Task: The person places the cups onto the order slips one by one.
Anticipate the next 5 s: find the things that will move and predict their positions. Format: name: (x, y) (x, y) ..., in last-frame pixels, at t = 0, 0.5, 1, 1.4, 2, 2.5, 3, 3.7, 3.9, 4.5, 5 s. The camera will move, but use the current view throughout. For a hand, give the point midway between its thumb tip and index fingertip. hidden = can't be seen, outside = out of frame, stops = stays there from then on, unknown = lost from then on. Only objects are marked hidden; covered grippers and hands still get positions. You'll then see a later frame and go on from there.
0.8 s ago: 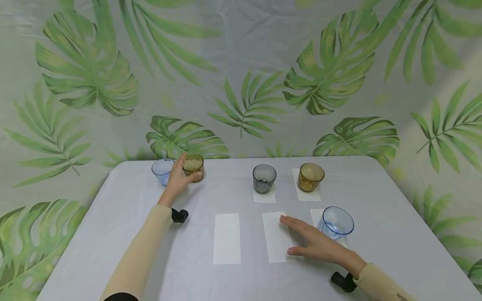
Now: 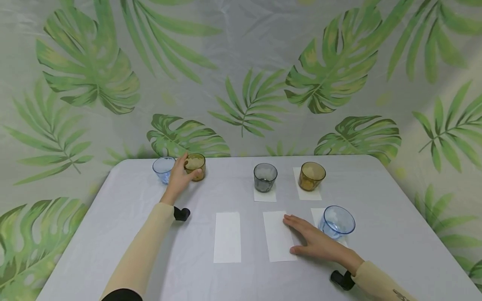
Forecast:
amber glass cup: (195, 166) (196, 169) (199, 171) (208, 175) (221, 182) (232, 189) (243, 194) (260, 208) (265, 212) (279, 225) (282, 229)
left hand: (198, 160) (198, 163) (202, 166) (211, 170) (224, 178) (235, 185) (246, 191) (263, 203) (268, 207) (281, 222) (285, 225)

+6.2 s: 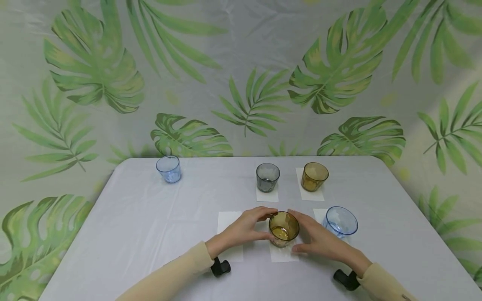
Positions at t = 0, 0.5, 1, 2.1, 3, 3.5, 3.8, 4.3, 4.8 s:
left hand: (279, 223) (268, 213) (229, 192) (185, 178) (171, 177) (166, 175) (164, 175) (165, 171) (168, 168)
right hand: (292, 227) (288, 223) (277, 221) (247, 227) (237, 234) stops

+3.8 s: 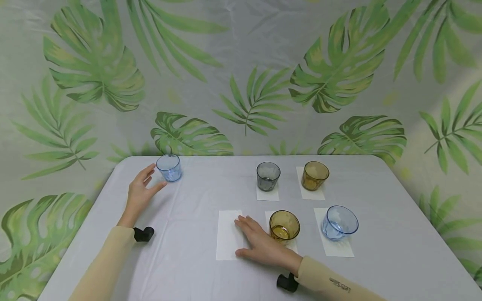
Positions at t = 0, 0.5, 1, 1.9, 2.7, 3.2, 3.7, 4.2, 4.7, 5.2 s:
blue glass cup: (169, 168) (169, 168) (169, 168) (170, 168) (176, 170) (182, 173) (189, 176) (196, 182) (206, 191) (214, 203)
left hand: (165, 173) (165, 170) (168, 166) (173, 163) (179, 165) (185, 168) (193, 172) (200, 178) (209, 187) (217, 200)

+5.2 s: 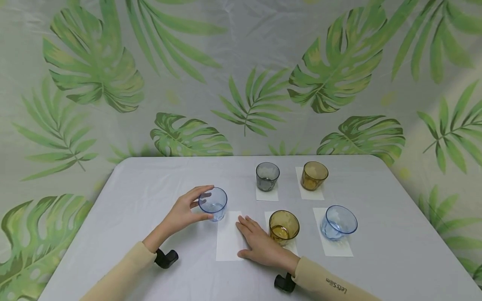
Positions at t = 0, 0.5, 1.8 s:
blue glass cup: (213, 203) (223, 216) (227, 228)
left hand: (217, 200) (227, 213) (232, 224)

